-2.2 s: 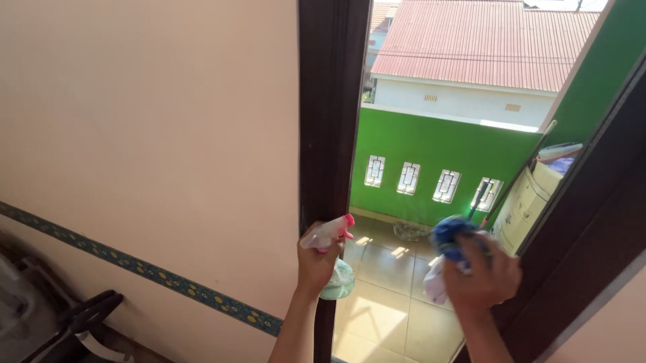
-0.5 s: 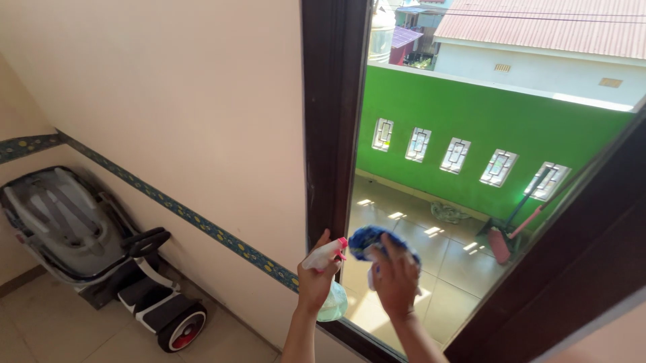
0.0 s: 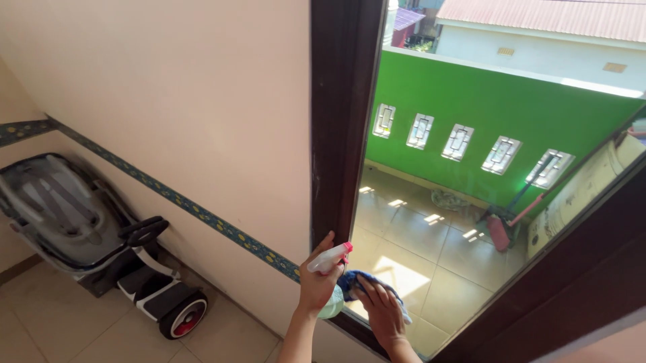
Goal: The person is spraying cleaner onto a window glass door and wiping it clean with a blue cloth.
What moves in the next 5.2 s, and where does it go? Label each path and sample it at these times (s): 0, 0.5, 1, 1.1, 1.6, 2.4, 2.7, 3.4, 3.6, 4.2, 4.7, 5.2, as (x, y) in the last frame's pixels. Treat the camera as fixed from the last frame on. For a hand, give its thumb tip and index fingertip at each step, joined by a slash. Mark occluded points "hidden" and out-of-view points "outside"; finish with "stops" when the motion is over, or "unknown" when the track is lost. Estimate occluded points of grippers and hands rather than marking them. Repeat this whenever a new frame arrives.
clear spray bottle with pink nozzle: (329, 284) (336, 279) (333, 287) (332, 285) (340, 281) (349, 270) (360, 264) (385, 248) (396, 253) (441, 257) (484, 238) (460, 295)
blue patterned cloth: (369, 290) (445, 248) (376, 270) (385, 281) (463, 250) (385, 215) (367, 206) (376, 207) (391, 203) (390, 215) (374, 196) (376, 193)
left hand: (341, 265)/(334, 234) (345, 265)/(346, 261) (343, 268)/(340, 258) (342, 267)/(330, 247) (350, 260)/(333, 238) (358, 247)/(342, 218) (369, 237)/(353, 211) (395, 241)/(388, 209) (391, 248)/(399, 210) (408, 219)/(376, 196) (395, 203)/(367, 178) (388, 203)/(368, 184)
right hand: (366, 302)/(357, 285) (437, 258)/(440, 242) (375, 277)/(366, 265) (386, 290)/(374, 278) (462, 259)/(462, 243) (381, 234)/(398, 221) (371, 241)/(374, 218) (368, 267)/(414, 223) (380, 259)/(417, 221) (431, 252)/(450, 208) (504, 197)/(502, 183) (449, 263)/(450, 237)

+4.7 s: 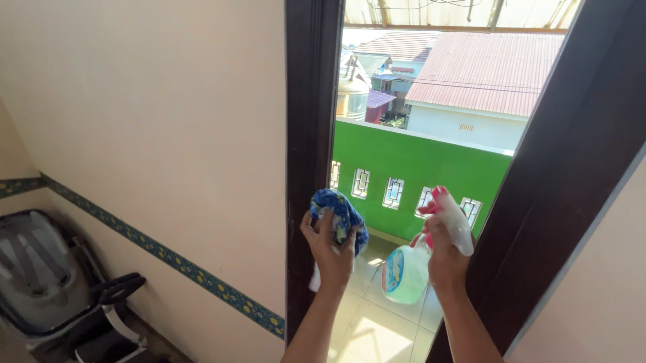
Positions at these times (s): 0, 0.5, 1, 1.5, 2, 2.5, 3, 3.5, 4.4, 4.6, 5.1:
clear spray bottle with pink nozzle: (422, 254) (409, 307) (445, 291) (446, 288) (445, 285) (445, 290) (442, 296) (441, 295) (438, 267) (441, 269) (444, 275)
blue patterned cloth: (338, 224) (340, 221) (361, 212) (385, 225) (382, 204) (398, 203) (376, 262) (394, 146) (388, 196) (386, 249) (381, 166)
left hand: (355, 230)/(332, 209) (350, 230)/(334, 214) (374, 220)/(355, 196) (395, 250)/(401, 224) (396, 218)/(398, 190) (400, 219)/(420, 196) (383, 269)/(395, 261) (402, 156)/(404, 122) (393, 212)/(392, 184) (383, 265)/(393, 243) (377, 168)/(379, 133)
right hand: (433, 221)/(432, 211) (399, 280)/(400, 258) (447, 263)/(454, 254) (450, 261)/(457, 252) (439, 259)/(460, 248) (457, 270)/(466, 268) (445, 272)/(459, 273) (441, 269)/(455, 267) (441, 228)/(455, 226) (440, 230)/(455, 227) (441, 237)/(455, 238)

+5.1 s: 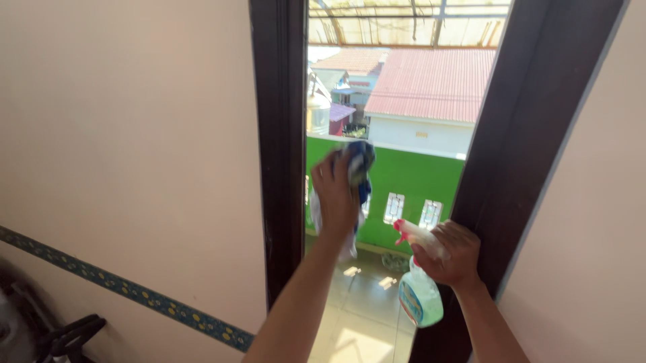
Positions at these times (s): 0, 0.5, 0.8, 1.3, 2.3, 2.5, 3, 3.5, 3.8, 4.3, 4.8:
clear spray bottle with pink nozzle: (421, 274) (419, 275) (419, 279) (418, 276) (420, 274) (421, 274) (423, 277) (425, 281) (425, 283) (425, 313) (382, 325)
blue patterned cloth: (353, 179) (339, 221) (341, 271) (327, 160) (340, 151) (383, 143) (393, 198) (357, 142) (402, 172) (342, 275) (353, 236)
left hand: (350, 182)/(349, 150) (357, 236)/(336, 210) (352, 286)/(335, 261) (334, 177)/(318, 141) (344, 174)/(339, 134) (390, 164)/(390, 126) (392, 219)/(406, 198) (356, 164)/(360, 121) (400, 191)/(412, 162) (346, 294)/(347, 271) (347, 250)/(358, 225)
right hand: (414, 240)/(426, 239) (415, 244)/(426, 242) (417, 245)/(428, 243) (417, 243)/(429, 243) (417, 240)/(428, 241) (418, 241)/(430, 240) (421, 244)/(433, 240) (422, 244)/(435, 243) (424, 246)/(439, 243) (425, 284)/(440, 288) (382, 315)/(394, 305)

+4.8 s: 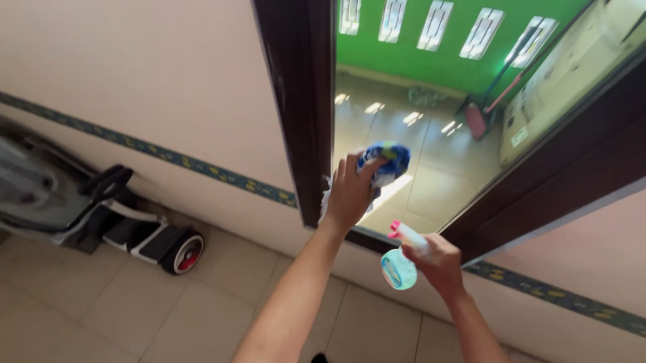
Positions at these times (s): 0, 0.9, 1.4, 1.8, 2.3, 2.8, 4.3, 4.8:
clear spray bottle with pink nozzle: (403, 256) (398, 241) (398, 228) (385, 233) hidden hidden hidden hidden
blue patterned cloth: (376, 169) (363, 231) (364, 225) (363, 227) (364, 230) (385, 187) (365, 90) (441, 102)
left hand: (368, 184)/(382, 157) (366, 231)/(357, 210) (366, 229)/(356, 207) (366, 225)/(353, 208) (358, 233)/(349, 223) (365, 195)/(368, 191) (351, 91)/(347, 65) (431, 101)/(430, 71)
right hand: (403, 247)/(416, 237) (401, 241)/(407, 235) (403, 234)/(409, 226) (390, 227)/(395, 216) (363, 258)/(385, 233) (377, 222)/(409, 197) (355, 107)/(361, 83) (434, 109)/(451, 90)

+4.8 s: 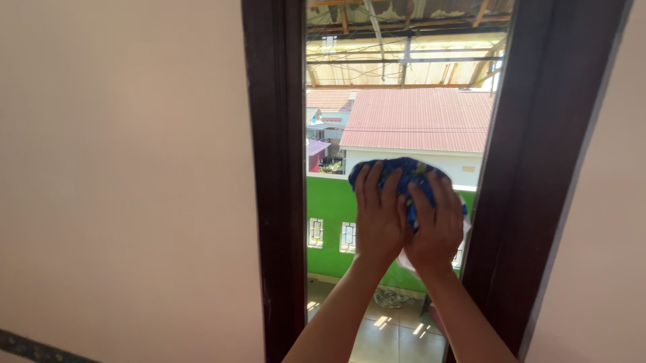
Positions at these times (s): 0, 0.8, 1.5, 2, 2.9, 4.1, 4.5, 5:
blue patterned cloth: (407, 194) (345, 207) (415, 226) (423, 192) (343, 206) (374, 231) (414, 246) (382, 281)
left hand: (399, 193)/(394, 170) (331, 210)/(326, 193) (409, 231)/(409, 211) (420, 196)/(422, 175) (324, 212)/(316, 194) (363, 236)/(358, 217) (418, 262)/(411, 235) (375, 295)/(380, 273)
right hand: (402, 199)/(413, 184) (339, 218)/(340, 198) (411, 239)/(428, 228) (420, 200)/(438, 189) (333, 216)/(331, 196) (368, 243)/(375, 229) (419, 267)/(428, 258) (378, 312)/(391, 295)

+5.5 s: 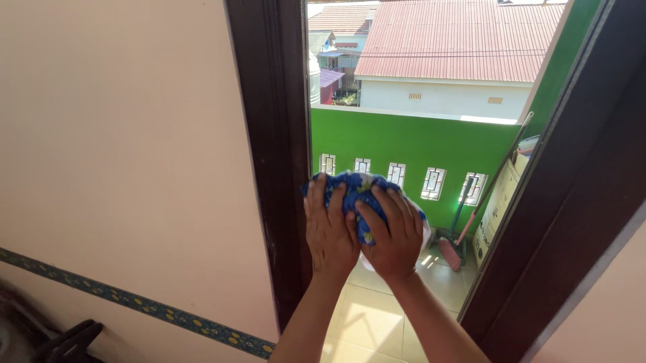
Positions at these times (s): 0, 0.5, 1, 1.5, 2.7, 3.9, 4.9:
blue patterned cloth: (363, 204) (411, 107) (461, 164) (395, 217) (441, 125) (383, 137) (366, 237)
left hand: (351, 208)/(342, 184) (395, 110)/(382, 77) (454, 176)/(460, 143) (384, 226)/(389, 203) (436, 132)/(439, 93) (356, 137)/(346, 111) (353, 241)/(345, 221)
right hand: (357, 215)/(360, 201) (405, 126)/(413, 101) (454, 180)/(477, 172) (383, 229)/(403, 223) (438, 140)/(460, 120) (373, 149)/(372, 127) (361, 248)/(360, 235)

